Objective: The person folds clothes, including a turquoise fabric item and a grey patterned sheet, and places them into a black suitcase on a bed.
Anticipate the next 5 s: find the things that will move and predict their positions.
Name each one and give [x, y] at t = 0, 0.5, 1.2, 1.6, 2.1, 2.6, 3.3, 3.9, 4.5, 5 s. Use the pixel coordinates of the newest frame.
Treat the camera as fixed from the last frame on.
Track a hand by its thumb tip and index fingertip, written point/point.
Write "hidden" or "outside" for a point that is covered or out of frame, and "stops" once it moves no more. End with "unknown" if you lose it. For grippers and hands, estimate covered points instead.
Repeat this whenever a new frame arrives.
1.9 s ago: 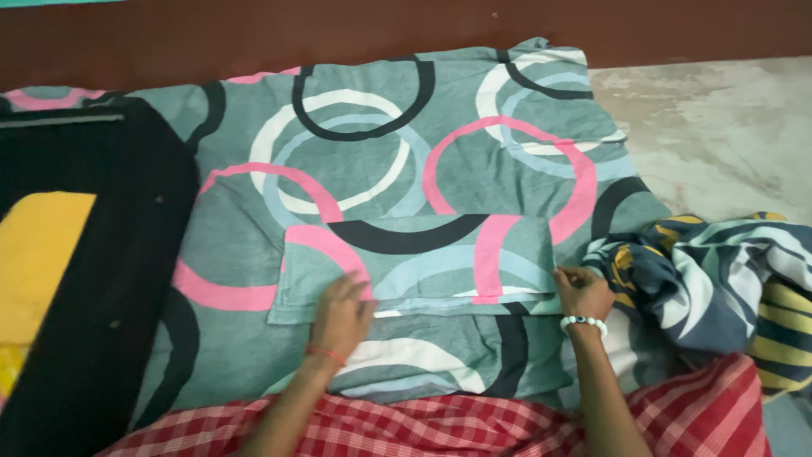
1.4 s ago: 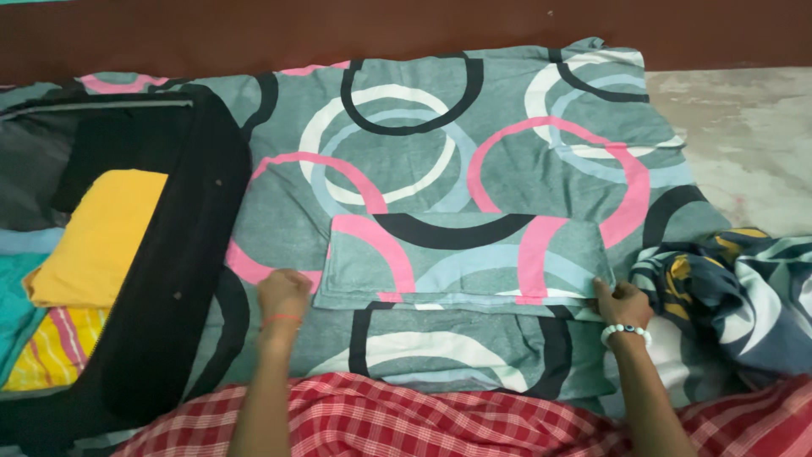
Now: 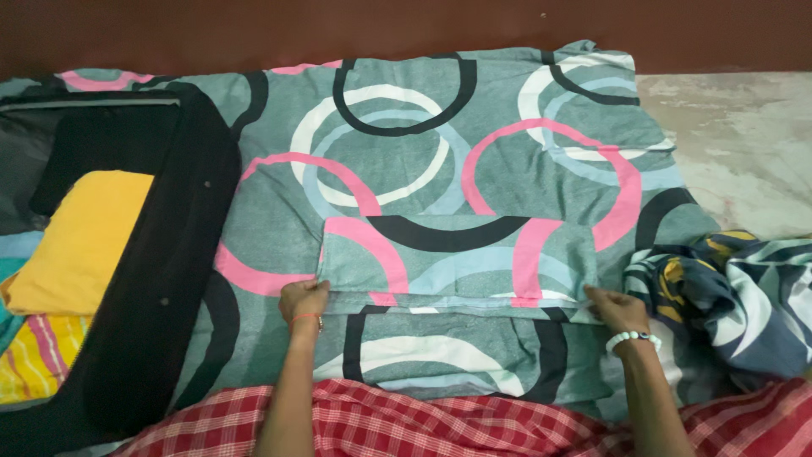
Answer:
left hand: [327, 281]/[319, 281] [311, 291]/[315, 292] [325, 294]/[319, 295] [319, 292]/[316, 290] [319, 288]/[314, 288] [318, 288]/[311, 291] [311, 280]/[306, 285] [315, 307]/[306, 307] [311, 301]/[312, 302] [467, 277]/[446, 245]
right hand: [588, 291]/[592, 303] [593, 297]/[600, 304] [592, 296]/[597, 298] [590, 293]/[595, 295] [592, 288]/[592, 288] [593, 289]/[592, 290] [596, 295]/[601, 299] [597, 310]/[609, 310] [591, 314]/[591, 306] [482, 280]/[492, 249]

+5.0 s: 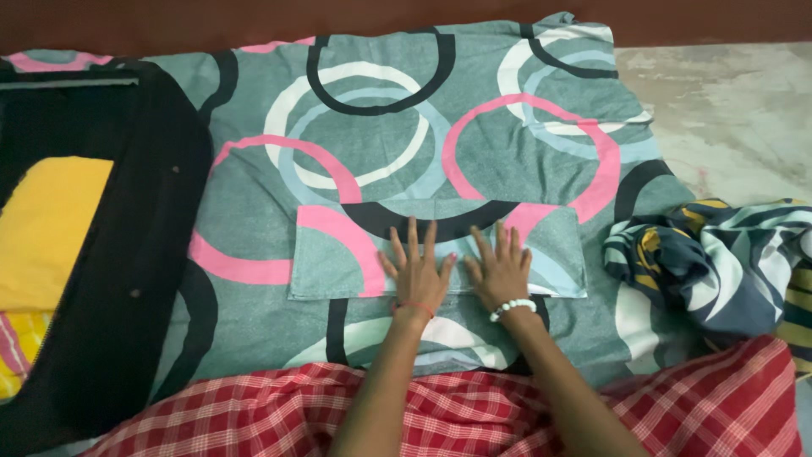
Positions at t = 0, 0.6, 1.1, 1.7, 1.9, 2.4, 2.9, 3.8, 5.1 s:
right hand: [466, 260]/[475, 229] [458, 268]/[471, 234] [466, 263]/[473, 236] [464, 223]/[478, 195] [499, 213]/[531, 188] [457, 230]/[462, 200] [511, 220]/[560, 199] [529, 245]/[578, 215] [540, 247]/[551, 242]

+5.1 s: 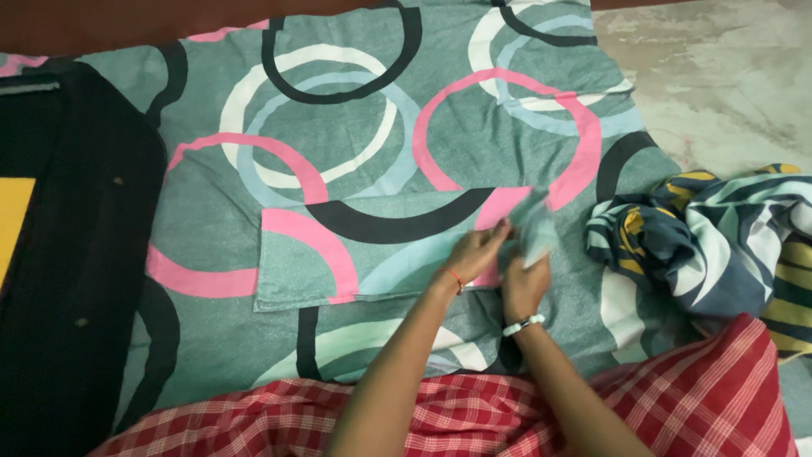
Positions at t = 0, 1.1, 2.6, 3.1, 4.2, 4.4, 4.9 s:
grey cloth with pink, black and blue rings: [406, 249] [373, 251] [379, 249] [376, 253] [372, 247] [373, 247] [353, 259]
left hand: [502, 223]/[503, 239] [456, 186]/[456, 196] [449, 233]/[417, 209] [371, 197]/[397, 211] [401, 216]/[371, 202] [352, 209]/[378, 199] [340, 232]/[300, 215]
right hand: [520, 245]/[532, 238] [454, 285]/[437, 239] [465, 262]/[473, 247] [410, 306]/[400, 264] [418, 270]/[420, 257] [404, 288]/[398, 258] [365, 322]/[371, 280]

